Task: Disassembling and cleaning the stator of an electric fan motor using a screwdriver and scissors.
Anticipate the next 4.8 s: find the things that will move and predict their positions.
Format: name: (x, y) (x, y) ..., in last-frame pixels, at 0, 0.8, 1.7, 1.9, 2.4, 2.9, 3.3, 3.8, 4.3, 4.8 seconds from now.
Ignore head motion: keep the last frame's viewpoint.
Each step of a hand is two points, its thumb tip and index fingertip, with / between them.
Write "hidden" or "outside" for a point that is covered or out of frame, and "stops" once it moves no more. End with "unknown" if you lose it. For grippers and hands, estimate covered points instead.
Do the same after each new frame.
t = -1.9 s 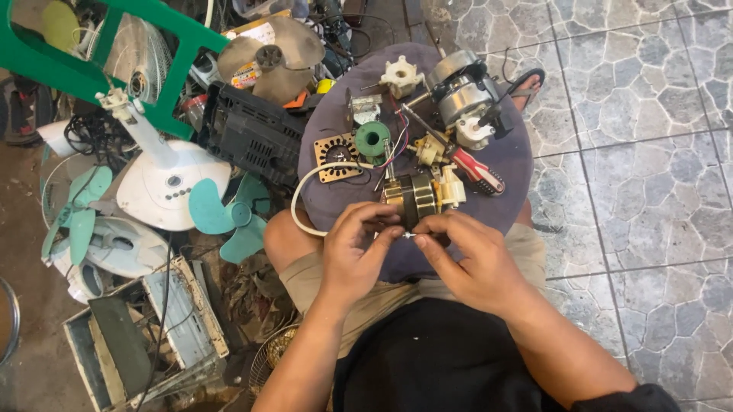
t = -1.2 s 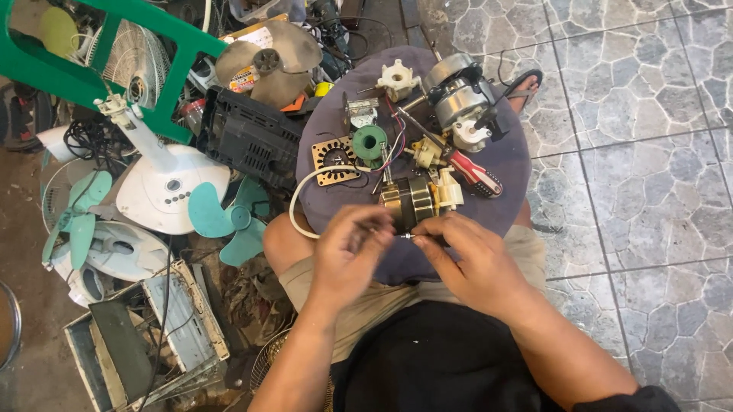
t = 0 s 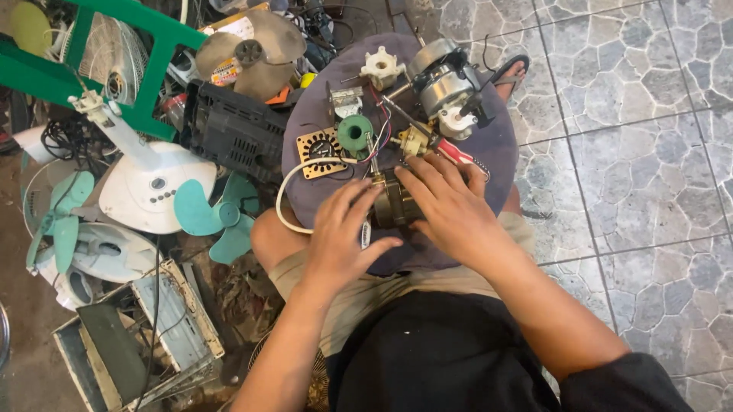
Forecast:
brass-coloured motor end cover with plastic gearbox: (412, 197) (415, 200) (420, 198) (421, 199) (433, 195) (444, 181) (455, 178) (434, 195) (410, 167) (416, 163)
fan motor stator with copper windings and shaft: (388, 200) (387, 202) (386, 202) (387, 202) (382, 201) (375, 202) (372, 200) (377, 202) (383, 211) (383, 197)
left hand: (403, 242)/(381, 186) (385, 227)/(381, 175) (383, 229)/(386, 172) (382, 232)/(385, 171) (381, 228)/(381, 172) (380, 228)/(374, 174) (379, 226)/(367, 170) (395, 229)/(389, 164) (413, 238)/(376, 175) (417, 213)/(375, 155)
right hand: (419, 228)/(400, 169) (419, 228)/(406, 171) (427, 229)/(411, 168) (427, 229)/(411, 166) (439, 224)/(423, 164) (447, 219)/(435, 147) (459, 216)/(452, 139) (424, 248)/(443, 155) (395, 213)/(424, 133) (423, 182)/(432, 125)

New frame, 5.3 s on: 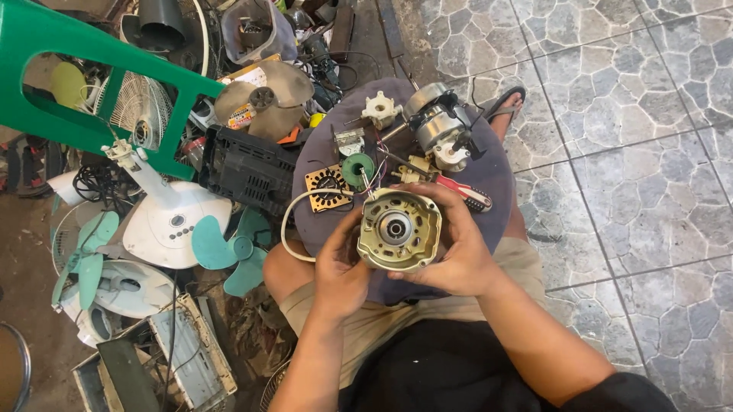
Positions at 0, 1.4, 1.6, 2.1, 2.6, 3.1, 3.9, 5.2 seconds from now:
brass-coloured motor end cover with plastic gearbox: (399, 229) (402, 216) (396, 215) (386, 215) (336, 230) (296, 245) (352, 259) (335, 242)
left hand: (386, 250)/(368, 212) (391, 243)/(365, 212) (383, 234)/(361, 198) (364, 229)/(342, 194) (311, 247)/(288, 215) (259, 250)/(268, 202) (310, 251)/(348, 222) (317, 268)/(325, 199)
right hand: (390, 280)/(417, 188) (420, 250)/(421, 168) (395, 262)/(419, 170) (368, 261)/(411, 170) (333, 289)/(370, 188) (333, 292)/(343, 223) (378, 260)/(352, 218) (366, 265)/(365, 222)

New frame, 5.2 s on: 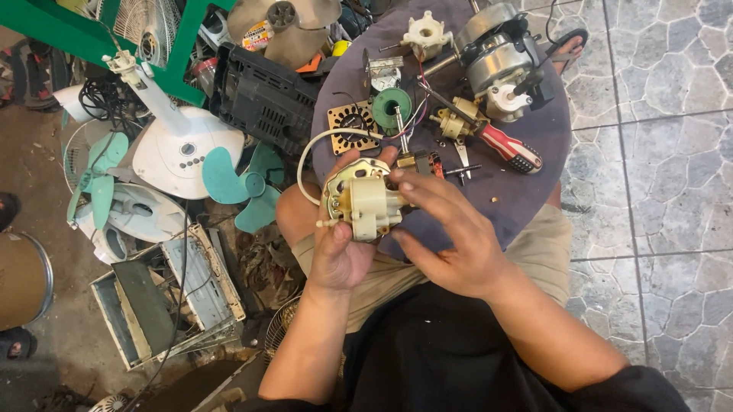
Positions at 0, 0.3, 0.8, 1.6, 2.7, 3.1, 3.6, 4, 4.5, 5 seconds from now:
brass-coloured motor end cover with plastic gearbox: (362, 200) (364, 200) (370, 196) (339, 197) (319, 194) (321, 192) (320, 187) (329, 183) (345, 191) (348, 197)
screwdriver with stars-and-stripes handle: (502, 143) (502, 143) (502, 143) (495, 139) (465, 237) (465, 236) (452, 231) (459, 225) (414, 219) (401, 215)
left hand: (341, 229)/(353, 148) (350, 233)/(357, 143) (372, 236)/(361, 145) (386, 223)/(323, 155) (362, 218)/(296, 147) (362, 216)/(293, 147) (359, 217)/(301, 142) (365, 215)/(313, 135) (381, 213)/(321, 141) (387, 219)/(328, 151)
right hand: (395, 230)/(402, 181) (401, 223)/(401, 190) (399, 224)/(405, 188) (490, 160)/(503, 133) (464, 249)/(454, 229) (463, 248)/(454, 226) (465, 222)/(462, 249) (440, 240)/(459, 201) (430, 248)/(425, 223) (421, 218)/(428, 226)

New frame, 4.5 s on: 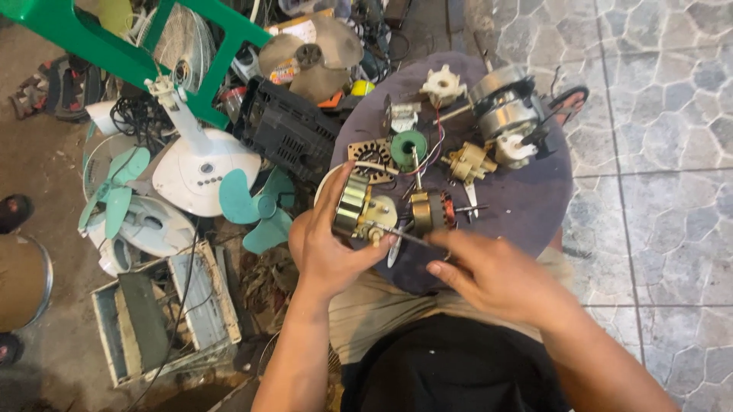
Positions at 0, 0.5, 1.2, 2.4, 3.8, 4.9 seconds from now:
brass-coloured motor end cover with plastic gearbox: (363, 209) (365, 216) (371, 216) (380, 212) (380, 207) (380, 202)
screwdriver with stars-and-stripes handle: (424, 241) (412, 236) (409, 236) (523, 237) (532, 235) (517, 217)
left hand: (394, 233)/(346, 162) (399, 240)/(352, 172) (402, 240)/(357, 173) (409, 234)/(366, 167) (415, 226)/(364, 163) (406, 219)/(366, 160)
right hand: (437, 270)/(432, 247) (432, 240)/(436, 249) (424, 245)/(427, 234) (423, 231)/(420, 227) (421, 230)/(425, 222) (417, 222)/(419, 209)

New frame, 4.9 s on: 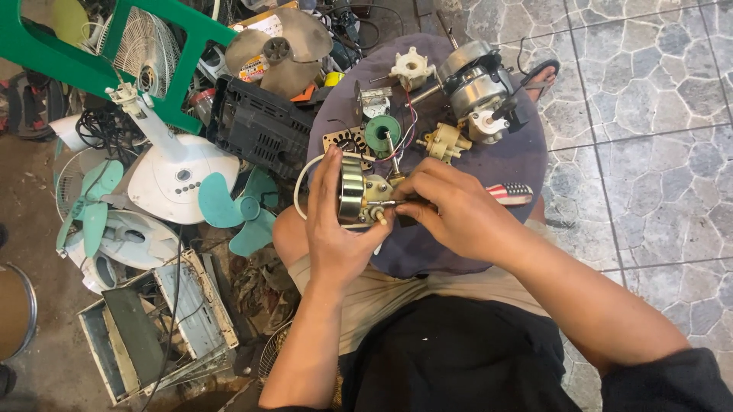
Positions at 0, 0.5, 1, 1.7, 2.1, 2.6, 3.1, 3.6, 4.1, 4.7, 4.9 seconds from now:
brass-coloured motor end cover with plastic gearbox: (361, 193) (367, 180) (374, 166) (373, 170) (368, 172) (367, 173) (359, 173) (350, 186) (351, 192) (369, 191) (370, 190)
screwdriver with stars-and-stripes handle: (500, 195) (389, 190) (394, 187) (400, 183) (396, 184) (396, 183) (395, 180) (468, 211) (416, 99) (485, 177) (485, 177)
left hand: (390, 207)/(340, 151) (392, 197)/(352, 133) (389, 183)/(367, 105) (389, 188)/(364, 108) (393, 193)/(360, 111) (391, 192)/(356, 114) (391, 190)/(343, 122) (391, 208)/(331, 151) (394, 213)/(333, 157) (393, 201)/(356, 149) (393, 203)/(357, 147)
right hand: (400, 210)/(402, 196) (403, 195)/(398, 188) (401, 187)/(405, 172) (401, 191)/(405, 183) (402, 192)/(402, 187) (408, 186)/(401, 189) (404, 197)/(407, 179) (425, 126)/(424, 112) (423, 124)/(422, 116) (388, 202)/(390, 195) (392, 208)/(394, 193)

